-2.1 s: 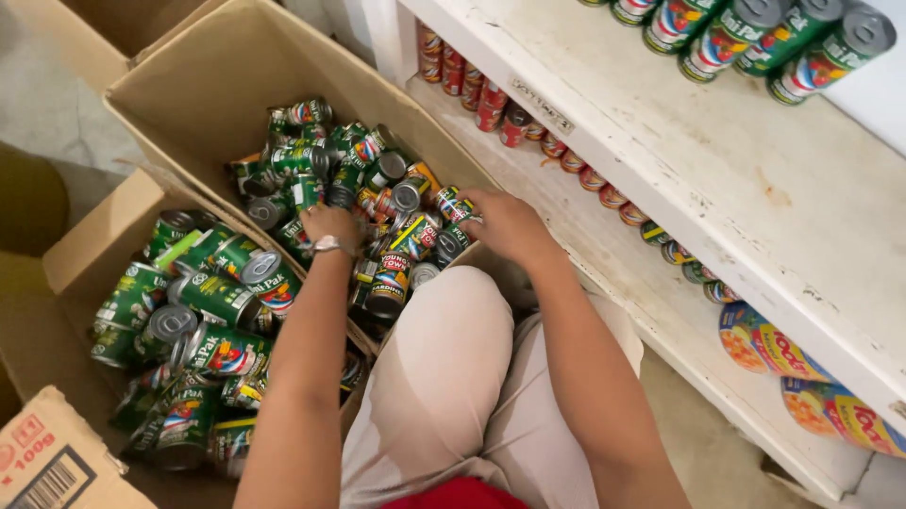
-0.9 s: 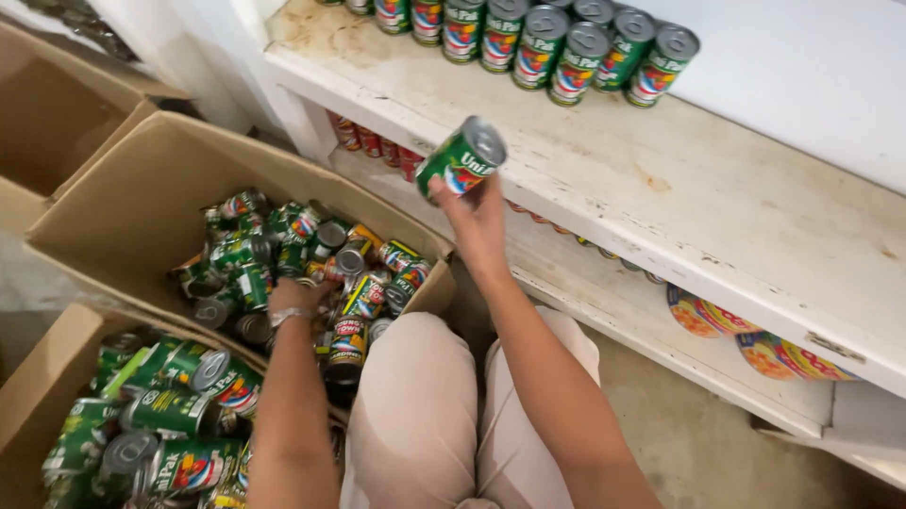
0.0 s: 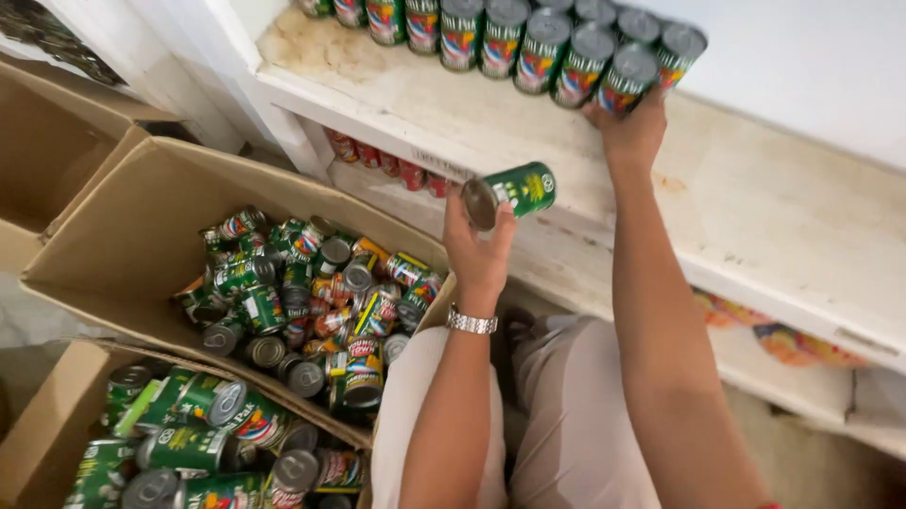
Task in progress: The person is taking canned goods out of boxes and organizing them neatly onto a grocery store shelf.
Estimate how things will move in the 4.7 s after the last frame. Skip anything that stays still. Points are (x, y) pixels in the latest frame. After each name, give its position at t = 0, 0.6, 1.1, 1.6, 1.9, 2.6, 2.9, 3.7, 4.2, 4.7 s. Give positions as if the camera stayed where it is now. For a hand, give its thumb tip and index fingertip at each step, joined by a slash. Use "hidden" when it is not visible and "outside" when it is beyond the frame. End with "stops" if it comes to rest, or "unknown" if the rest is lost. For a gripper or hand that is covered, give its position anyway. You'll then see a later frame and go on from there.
green Uni-Pak sardine can: (626, 79) (625, 96) (605, 86) stops
green Uni-Pak sardine can: (510, 194) (512, 182) (521, 182) (635, 139) (645, 144) (646, 105) (652, 101) stops
left hand: (513, 201)/(482, 175) (527, 197)/(494, 173) (515, 197)/(494, 178) (559, 212)/(533, 169) (568, 215)/(557, 177) (548, 210)/(543, 177) (538, 205)/(530, 174) (304, 274)/(295, 258) (357, 272)/(337, 272) (291, 279)/(257, 289)
right hand: (586, 107)/(646, 77) (608, 125)/(639, 92) (532, 228)/(519, 154) (612, 142)/(660, 99) (618, 169)/(678, 119) (625, 124)/(661, 103) (648, 132)/(726, 87) (417, 207)/(411, 185) (394, 231)/(387, 211) (381, 257)/(371, 235)

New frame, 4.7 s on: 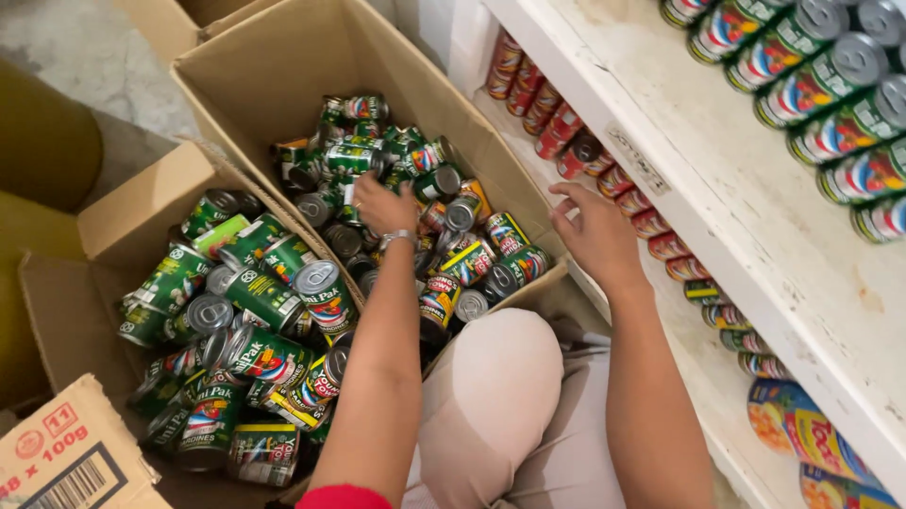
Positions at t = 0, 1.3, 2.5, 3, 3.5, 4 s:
green Uni-Pak sardine can: hidden (493, 197) (550, 175) (666, 147) (750, 142) (731, 109)
green Uni-Pak sardine can: hidden hidden (355, 158) (377, 131) (690, 91) (708, 61)
left hand: (411, 186)/(377, 178) (480, 187)/(462, 175) (385, 189)/(343, 159) (393, 139)/(351, 123) (690, 60)/(649, 75) (682, 95)/(719, 60)
right hand: (552, 218)/(552, 192) (507, 239)/(529, 180) (562, 158)/(536, 159) (623, 162)/(690, 128) (689, 158)/(790, 125) (690, 147)/(779, 95)

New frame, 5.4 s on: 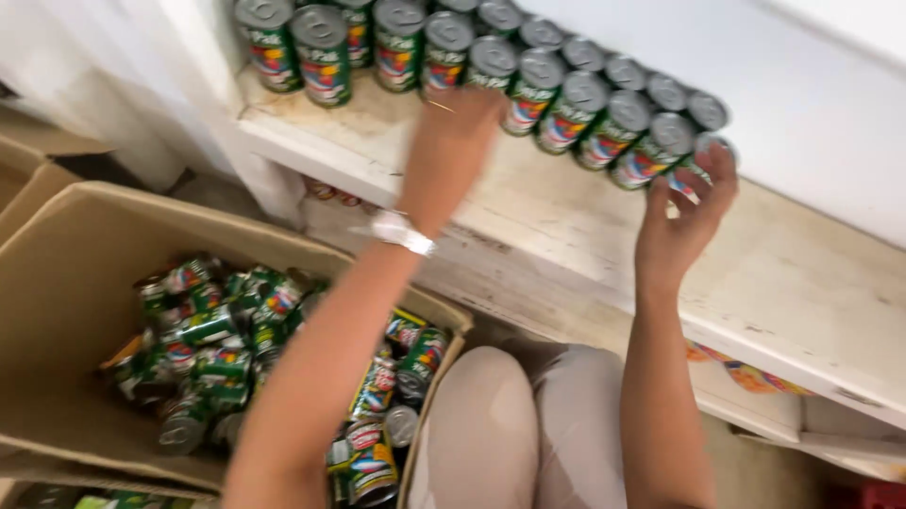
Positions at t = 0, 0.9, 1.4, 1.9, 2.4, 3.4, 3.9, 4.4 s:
green Uni-Pak sardine can: (653, 151) (560, 166) (377, 93) (377, 75) (372, 81) stops
green Uni-Pak sardine can: (698, 170) (598, 182) (424, 108) (421, 94) stops
green Uni-Pak sardine can: (614, 131) (614, 131) (614, 131) (614, 131) (616, 137) (512, 134) stops
green Uni-Pak sardine can: (572, 113) (572, 113) (572, 113) (572, 113) (582, 109) (471, 118) stops
green Uni-Pak sardine can: (704, 115) (704, 115) (704, 115) (704, 115) (704, 115) (704, 115) (709, 129) (708, 135)
left hand: (488, 122)/(498, 102) (557, 186)/(562, 178) (366, 96)/(366, 89) (371, 92)/(374, 73) (587, 135)/(600, 101) (467, 126)/(467, 115) (559, 160)/(569, 128) (682, 131)/(691, 112)
right hand: (651, 183)/(702, 152) (582, 207)/(625, 162) (415, 131)/(446, 83) (445, 132)/(482, 79) (607, 149)/(659, 106) (503, 153)/(547, 105) (670, 144)/(729, 99) (676, 156)/(718, 135)

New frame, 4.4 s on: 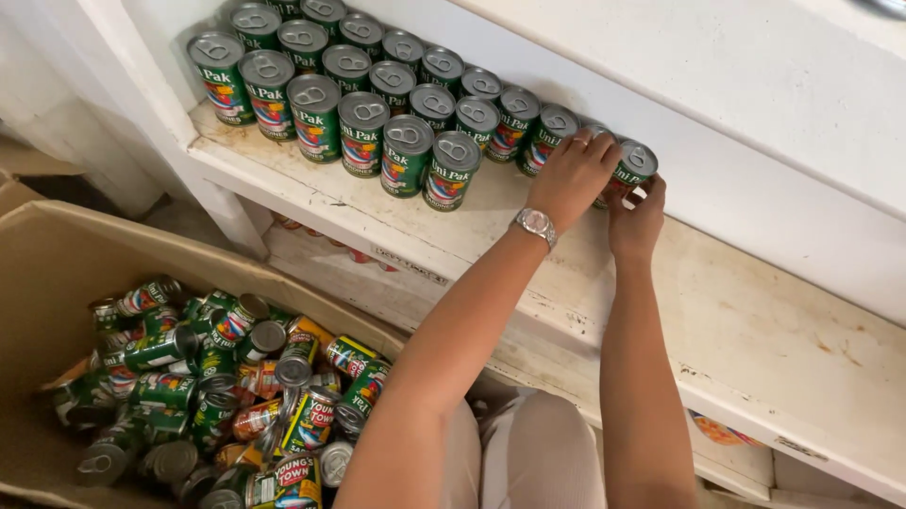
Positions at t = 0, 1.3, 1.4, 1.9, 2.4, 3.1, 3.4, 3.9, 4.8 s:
green Uni-Pak sardine can: (590, 150) (486, 180) (488, 176) (469, 188) stops
green Uni-Pak sardine can: (628, 173) (495, 141) stops
left hand: (600, 168)/(607, 151) (493, 205)/(502, 184) (492, 207)/(500, 186) (416, 275)/(433, 232) (239, 361)/(235, 336) (274, 340)/(258, 335) (235, 340)/(199, 340) (234, 353)/(185, 361) (240, 277)/(224, 268)
right hand: (609, 192)/(645, 172) (542, 158)/(574, 130) (531, 158)/(569, 130) (533, 172)/(567, 144) (404, 254)/(409, 236) (331, 340)/(322, 324) (329, 340)/(318, 326) (329, 332)/(321, 321) (346, 314)/(331, 300)

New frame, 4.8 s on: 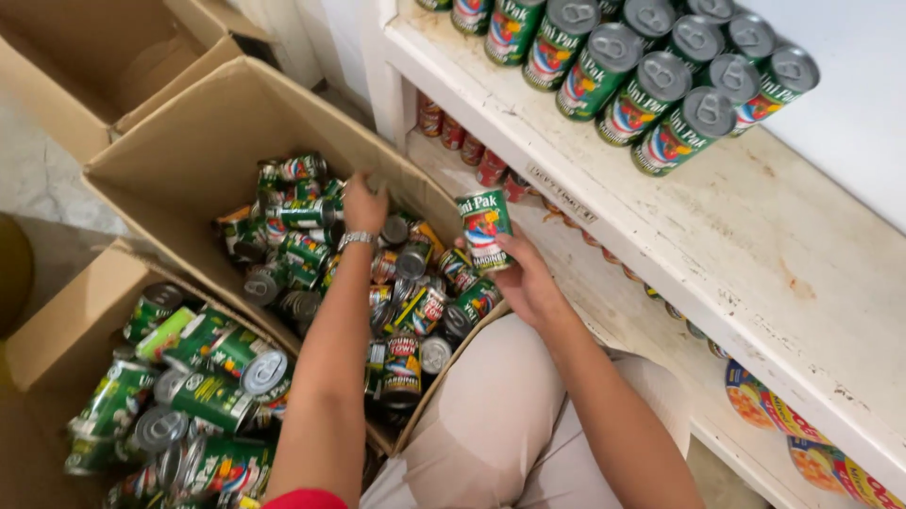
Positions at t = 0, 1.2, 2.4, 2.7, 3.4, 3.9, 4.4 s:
green Uni-Pak sardine can: (486, 229) (707, 202) (743, 197) (753, 190) (754, 207) (726, 157) hidden
green Uni-Pak sardine can: hidden (525, 202) (720, 208) (726, 201) (713, 198) (714, 184) (709, 169)
left hand: (384, 182)/(371, 170) (534, 229)/(517, 164) (700, 227)/(728, 195) (707, 226)/(736, 194) (695, 221)/(724, 186) (696, 209)/(725, 171) (694, 169)/(719, 136)
right hand: (501, 237)/(483, 220) (665, 218)/(741, 194) (724, 203)/(784, 184) (723, 206)/(800, 185) (714, 217)/(810, 203) (715, 168)/(754, 147) (708, 150)/(712, 145)

